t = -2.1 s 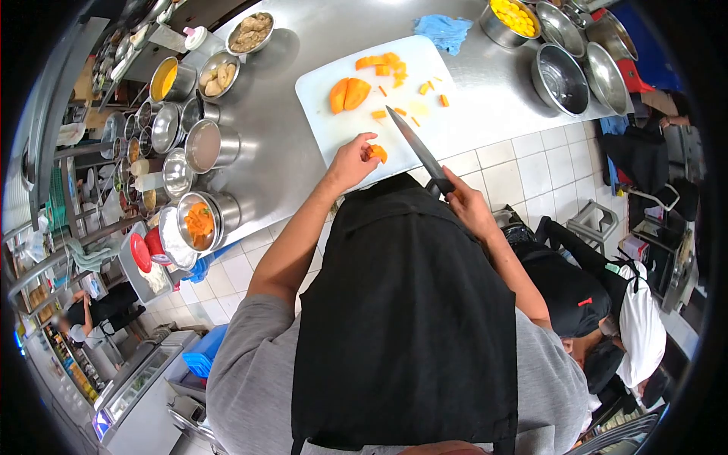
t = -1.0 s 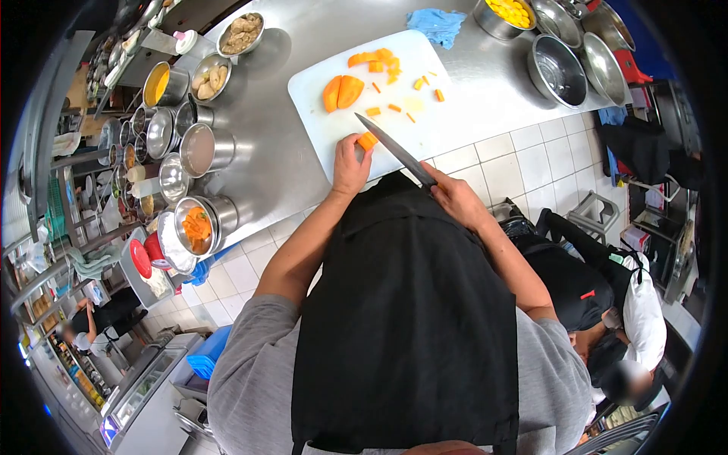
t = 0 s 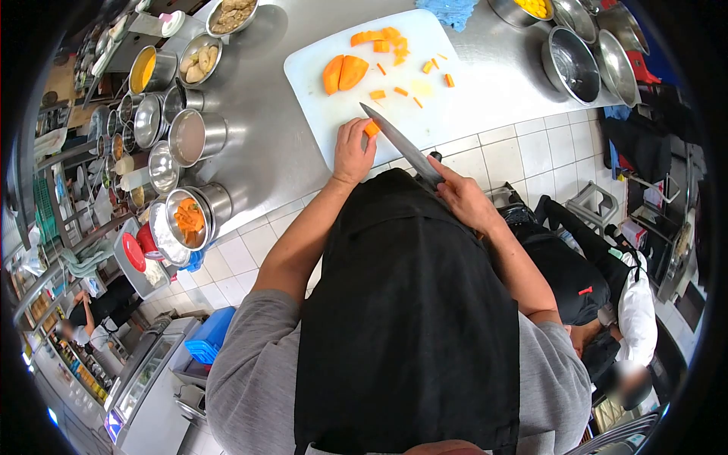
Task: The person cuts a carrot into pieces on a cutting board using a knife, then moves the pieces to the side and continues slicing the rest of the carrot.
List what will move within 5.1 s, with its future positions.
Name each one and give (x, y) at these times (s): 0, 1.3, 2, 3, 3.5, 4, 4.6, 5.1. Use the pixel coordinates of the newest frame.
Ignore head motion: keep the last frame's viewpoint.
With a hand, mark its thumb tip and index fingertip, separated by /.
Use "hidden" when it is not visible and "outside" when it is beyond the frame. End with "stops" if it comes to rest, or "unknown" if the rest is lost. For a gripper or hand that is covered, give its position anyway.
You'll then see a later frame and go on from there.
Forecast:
right hand: (441, 188)/(431, 156) (433, 184)/(422, 150) (427, 181)/(417, 148) (432, 181)/(421, 155) (432, 180)/(420, 154) (424, 173)/(413, 147) (417, 170)/(407, 143) (423, 169)/(413, 142)

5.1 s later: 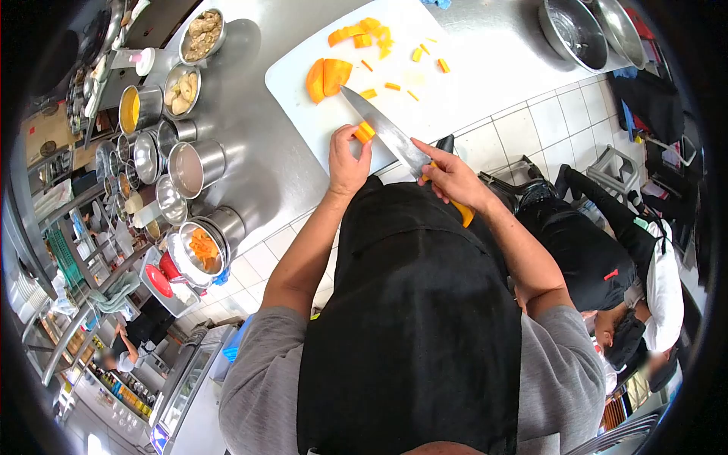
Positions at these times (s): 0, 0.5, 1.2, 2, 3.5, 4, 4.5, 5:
chef's knife with orange handle: (406, 151) (404, 154) (413, 127) (408, 161) (401, 159) (396, 158) (396, 156) (409, 159)
small carrot block: (363, 133) (364, 133) (379, 122) (361, 139) stops
left hand: (368, 144)/(355, 126) (368, 143)/(356, 127) (381, 133)/(377, 106) (367, 148)/(356, 132) stops
right hand: (426, 169)/(412, 140) (424, 172)/(411, 143) (432, 162)/(426, 128) (440, 192)/(426, 157) (436, 193)/(418, 159) (430, 191)/(413, 157) (429, 189)/(413, 155) (435, 180)/(420, 152)

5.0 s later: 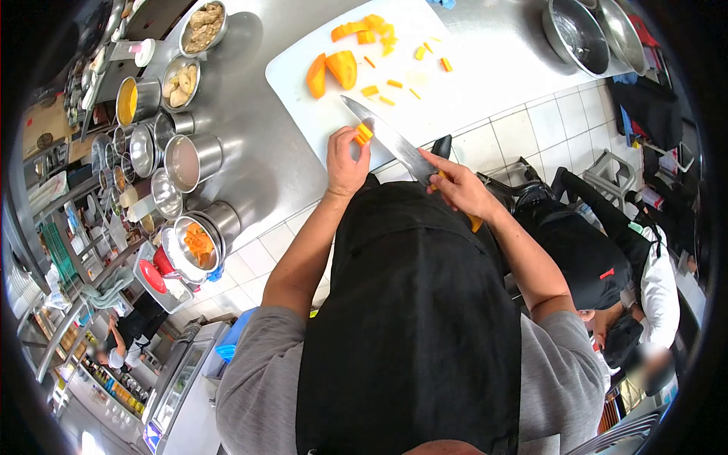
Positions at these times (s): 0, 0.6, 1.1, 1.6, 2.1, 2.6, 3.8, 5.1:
chef's knife with orange handle: (409, 157) (406, 156) (394, 150) (402, 142) (407, 154) (406, 155) (399, 152) (396, 150)
right hand: (435, 179)/(421, 150) (432, 178)/(417, 149) (416, 169)/(402, 142) (428, 166)/(415, 136) (437, 182)/(421, 150) (436, 184)/(422, 151) (428, 180)/(413, 146) (418, 170)/(405, 144)

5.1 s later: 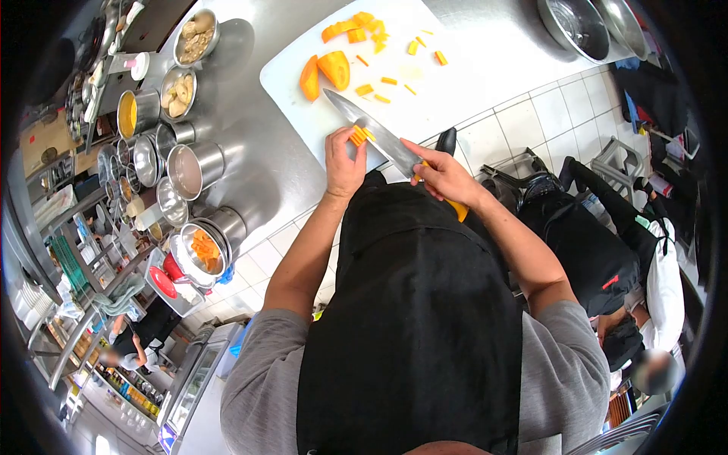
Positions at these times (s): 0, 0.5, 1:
chef's knife with orange handle: (394, 149) (407, 134) (402, 117)
small carrot block: (357, 135) (355, 132) (376, 124)
left hand: (363, 144)/(352, 130) (362, 141)/(346, 118) (381, 134)/(371, 101)
right hand: (417, 168)/(402, 142) (423, 160)/(413, 129) (427, 154)/(418, 115)

